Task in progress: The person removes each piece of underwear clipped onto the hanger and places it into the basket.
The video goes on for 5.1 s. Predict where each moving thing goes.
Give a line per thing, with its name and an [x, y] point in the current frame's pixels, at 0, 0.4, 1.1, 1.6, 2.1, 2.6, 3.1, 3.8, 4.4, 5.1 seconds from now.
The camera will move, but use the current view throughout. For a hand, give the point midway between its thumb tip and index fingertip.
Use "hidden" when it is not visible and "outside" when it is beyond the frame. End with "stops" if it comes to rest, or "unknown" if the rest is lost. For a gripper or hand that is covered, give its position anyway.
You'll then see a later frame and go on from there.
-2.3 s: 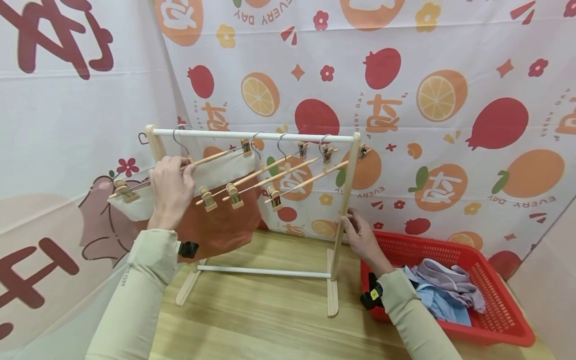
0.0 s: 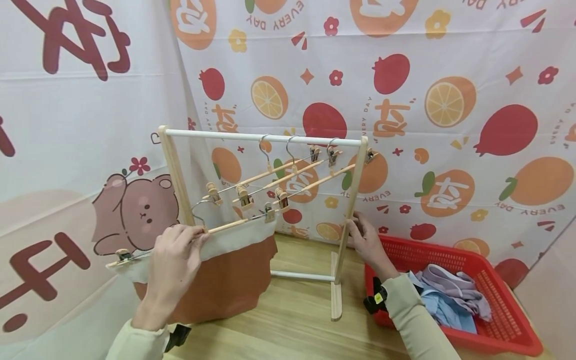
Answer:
wooden clip hanger: [202, 234] [233, 251] [264, 263] [287, 267] [299, 262] [305, 262] [309, 262] [316, 261] [321, 262] [321, 262]
rust-brown underwear with pale waistband: [214, 275] [239, 285] [275, 305] [292, 315] [303, 309] [306, 308] [310, 310] [315, 309] [313, 313] [248, 289]
left hand: [190, 234] [219, 252] [251, 267] [274, 267] [286, 261] [291, 261] [295, 263] [301, 263] [307, 263] [306, 263]
right hand: [331, 218] [331, 217] [334, 215] [357, 217] [361, 262] [363, 271] [369, 272] [378, 274] stops

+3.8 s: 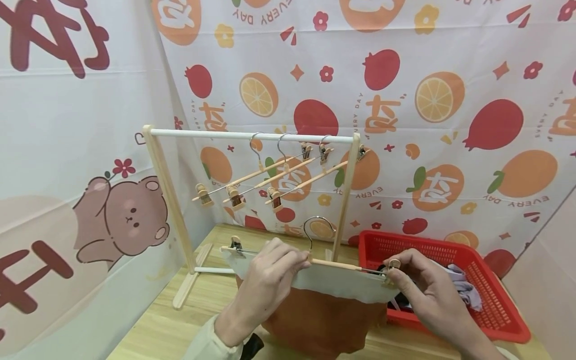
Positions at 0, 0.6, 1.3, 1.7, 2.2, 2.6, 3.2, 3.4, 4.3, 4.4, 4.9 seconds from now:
wooden clip hanger: [311, 261] [316, 261] [316, 262] [316, 262] [316, 262] [315, 262] [321, 263] [325, 264] [335, 262] [339, 260] [352, 256]
rust-brown underwear with pale waistband: [311, 310] [310, 314] [242, 292] [249, 307] [247, 310] [245, 310] [253, 312] [255, 312] [271, 325] [274, 322] [283, 308]
left hand: [296, 263] [302, 264] [301, 264] [300, 263] [300, 264] [299, 264] [301, 264] [304, 265] [303, 258] [296, 250] [270, 232]
right hand: [373, 272] [377, 272] [377, 273] [376, 268] [382, 252] [352, 268] [324, 271] [324, 273] [335, 271] [337, 270] [350, 267]

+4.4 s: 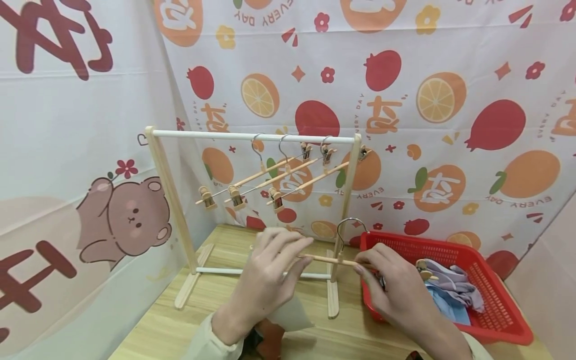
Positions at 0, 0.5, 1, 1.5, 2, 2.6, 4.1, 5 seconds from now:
wooden clip hanger: [340, 261] [354, 257] [363, 260] [363, 262] [366, 263] [365, 262] [343, 266] [338, 266]
rust-brown underwear with pale waistband: [275, 322] [285, 307] [290, 305] [288, 309] [293, 309] [294, 337] stops
left hand: [298, 251] [272, 233] [277, 239] [279, 243] [280, 244] [280, 245] [322, 270] [316, 270]
right hand: [338, 271] [351, 268] [360, 270] [361, 272] [364, 272] [363, 273] [344, 276] [338, 276]

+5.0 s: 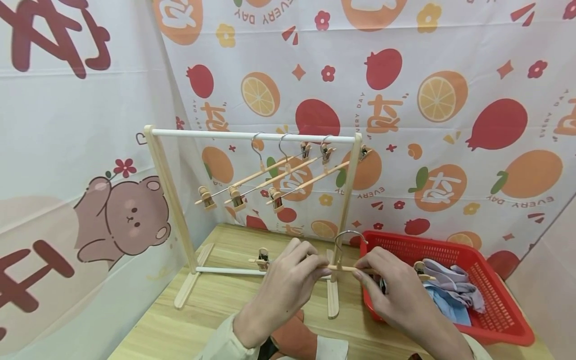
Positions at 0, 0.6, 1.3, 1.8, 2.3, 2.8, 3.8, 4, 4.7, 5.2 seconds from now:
wooden clip hanger: [338, 267] [332, 262] [327, 260] [327, 260] [327, 261] [322, 259] stops
rust-brown underwear with pale waistband: [304, 342] [304, 342] [304, 342] [304, 342] [284, 337] [289, 329] [402, 239] [407, 234] [394, 240] [388, 245]
left hand: [316, 271] [309, 264] [304, 262] [304, 263] [304, 263] [300, 262] stops
right hand: [339, 277] [328, 294] [299, 336] [277, 340] [280, 354] [300, 325] [409, 233] [416, 226] [395, 235] [389, 247]

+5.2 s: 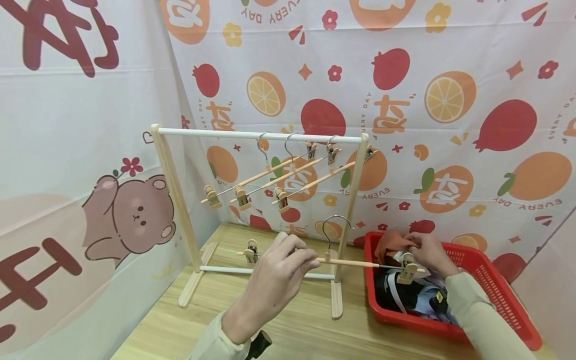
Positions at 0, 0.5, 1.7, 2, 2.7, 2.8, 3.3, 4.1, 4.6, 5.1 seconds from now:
wooden clip hanger: [328, 260] [328, 260] [319, 251] [309, 242] [261, 200] [252, 198] [213, 184] [180, 178] [188, 169] [195, 165]
rust-brown underwear with pale waistband: [394, 247] [387, 252] [402, 258] stops
left hand: [304, 262] [304, 263] [295, 255] [285, 244] [237, 202] [228, 200] [188, 190] [155, 181] [164, 172] [171, 170]
right hand: [393, 248] [384, 258] [337, 212] [329, 215] stops

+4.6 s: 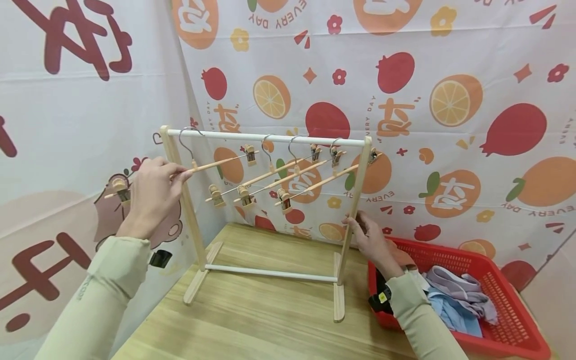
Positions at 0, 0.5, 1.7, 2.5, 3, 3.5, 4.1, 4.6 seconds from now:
left hand: [172, 172] [178, 170] [184, 172] [182, 163] [187, 153] [215, 165] [316, 244] [314, 252]
right hand: [332, 218] [331, 218] [331, 219] [331, 219] [334, 218] [370, 188] [351, 227] [360, 247]

